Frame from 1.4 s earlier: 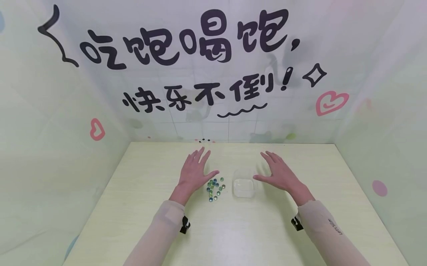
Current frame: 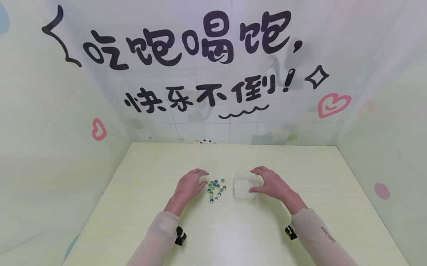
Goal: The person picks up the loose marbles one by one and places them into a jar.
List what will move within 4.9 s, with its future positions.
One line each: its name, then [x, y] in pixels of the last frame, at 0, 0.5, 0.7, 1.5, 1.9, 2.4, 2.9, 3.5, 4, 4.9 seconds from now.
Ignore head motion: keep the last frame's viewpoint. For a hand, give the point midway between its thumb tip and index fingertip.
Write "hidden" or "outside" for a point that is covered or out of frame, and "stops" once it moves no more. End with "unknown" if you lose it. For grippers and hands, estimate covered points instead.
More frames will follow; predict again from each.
left hand: [202, 178] [201, 181] [201, 183] [203, 189] [204, 189] [204, 189] [204, 189] [203, 189] [201, 188] [203, 185]

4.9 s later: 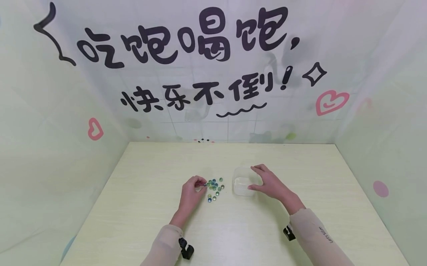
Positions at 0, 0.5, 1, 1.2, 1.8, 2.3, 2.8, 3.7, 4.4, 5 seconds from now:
blue glass marble: [205, 185] [206, 184] [210, 182] [212, 182] [215, 180] [219, 178] [222, 177] [228, 178] [234, 179] hidden
left hand: [201, 184] [202, 183] [205, 181] [207, 180] [210, 177] [214, 177] [217, 176] [223, 176] [229, 178] [229, 179]

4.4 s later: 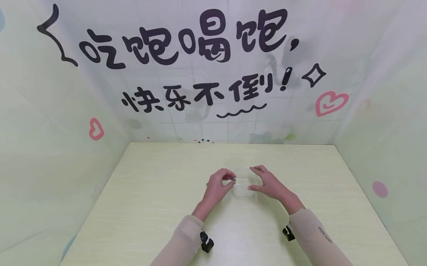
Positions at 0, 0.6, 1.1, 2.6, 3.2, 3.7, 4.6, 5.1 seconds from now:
blue glass marble: [234, 180] hidden hidden [250, 180] stops
left hand: [229, 179] [229, 179] [225, 180] [212, 187] [206, 192] [204, 195] [204, 198] [204, 198]

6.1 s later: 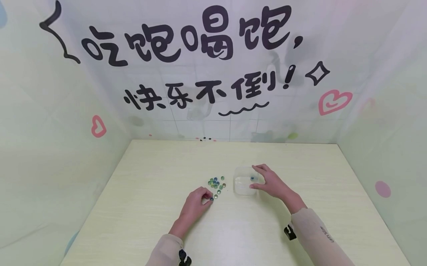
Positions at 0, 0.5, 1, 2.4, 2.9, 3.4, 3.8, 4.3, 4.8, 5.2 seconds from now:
blue glass marble: [211, 199] [212, 198] [213, 197] [215, 194] [218, 193] [220, 192] [222, 189] [225, 188] [227, 186] [228, 185]
left hand: [206, 199] [207, 199] [207, 197] [209, 193] [210, 192] [213, 190] [215, 188] [218, 186] [221, 184] [221, 183]

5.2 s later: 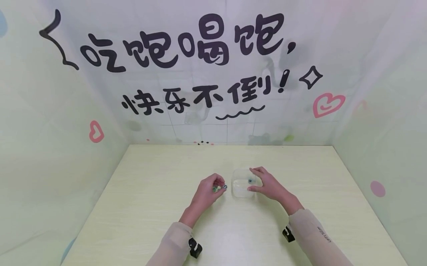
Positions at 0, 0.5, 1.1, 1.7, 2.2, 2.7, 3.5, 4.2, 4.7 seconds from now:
blue glass marble: [225, 187] [226, 186] [231, 184] [235, 184] [237, 187] stops
left hand: [219, 185] [221, 184] [225, 183] [228, 183] [230, 183] [229, 184] [219, 186] [211, 187] [208, 190]

